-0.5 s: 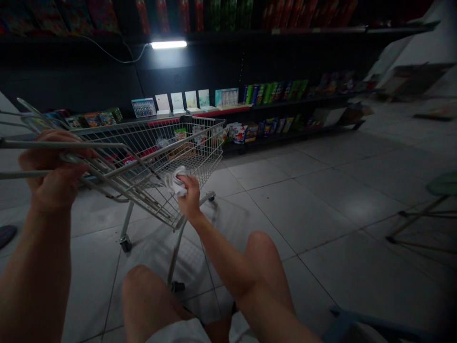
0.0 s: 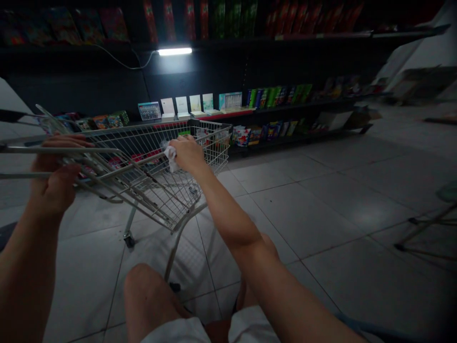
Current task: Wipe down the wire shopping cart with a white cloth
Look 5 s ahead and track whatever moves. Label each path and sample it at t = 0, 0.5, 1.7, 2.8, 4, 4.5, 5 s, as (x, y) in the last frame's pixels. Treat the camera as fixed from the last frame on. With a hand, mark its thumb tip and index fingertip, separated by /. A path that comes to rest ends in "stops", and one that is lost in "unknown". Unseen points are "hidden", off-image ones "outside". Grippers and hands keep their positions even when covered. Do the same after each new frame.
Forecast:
wire shopping cart: (150, 171) (151, 172) (147, 180) (147, 179) (149, 178) (144, 180) (140, 181)
white cloth: (171, 157) (165, 202) (163, 191) (185, 198) (189, 161) (176, 157) (209, 153)
left hand: (84, 169)/(86, 156) (105, 224)/(100, 231) (148, 167)/(142, 175) (149, 168)/(143, 176) (148, 170)/(139, 177) (148, 172)/(137, 177) unknown
right hand: (174, 152)/(172, 150) (162, 206)/(161, 200) (166, 194)/(160, 192) (185, 200)/(180, 197) (188, 169)/(182, 161) (179, 159)/(174, 152) (211, 156)/(205, 149)

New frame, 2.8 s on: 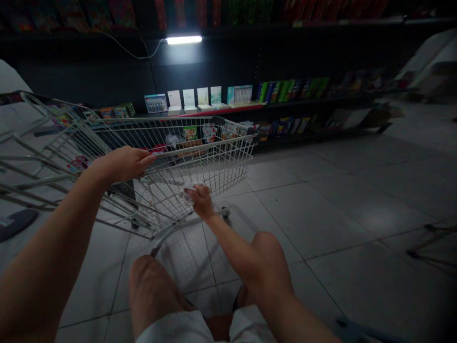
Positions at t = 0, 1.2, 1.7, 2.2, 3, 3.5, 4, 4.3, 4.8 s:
wire shopping cart: (154, 171) (155, 170) (150, 172) (146, 173) (139, 175) stops
white cloth: (191, 192) (196, 154) (183, 150) (218, 146) (189, 166) (204, 212) (207, 197) (201, 190) (226, 200)
right hand: (191, 194)/(185, 191) (195, 162)/(190, 154) (187, 151)/(182, 144) (220, 149)/(213, 142) (190, 172)/(183, 169) (204, 217)/(199, 217) (202, 190)/(205, 186) (200, 190)/(195, 186) (221, 191)/(226, 189)

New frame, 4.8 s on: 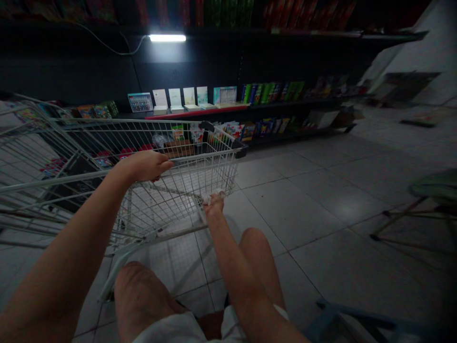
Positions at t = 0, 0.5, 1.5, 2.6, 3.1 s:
wire shopping cart: (121, 179) (125, 177) hidden (111, 187) (119, 183)
white cloth: (214, 199) (210, 184) (203, 158) (213, 166) (208, 214)
right hand: (209, 191)/(214, 188) (204, 193)/(202, 186) (207, 161)/(201, 155) (216, 160)/(209, 159) (208, 217)/(204, 212)

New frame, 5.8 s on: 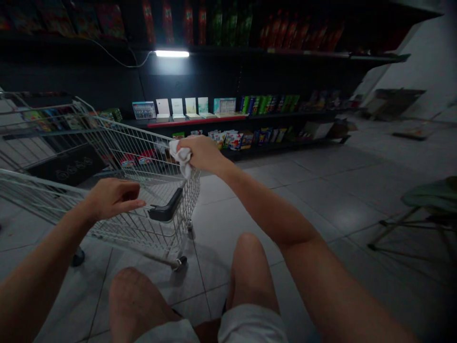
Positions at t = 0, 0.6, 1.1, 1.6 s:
wire shopping cart: (114, 176) (126, 169) (132, 169) (134, 167)
white cloth: (181, 156) (173, 179) (200, 169) (193, 181)
left hand: (146, 204)/(132, 205) (174, 203)/(156, 207) (173, 197)/(159, 203) (174, 197)/(159, 203)
right hand: (181, 165)/(172, 164) (180, 182)/(172, 177) (191, 176)/(197, 162) (192, 190)/(186, 180)

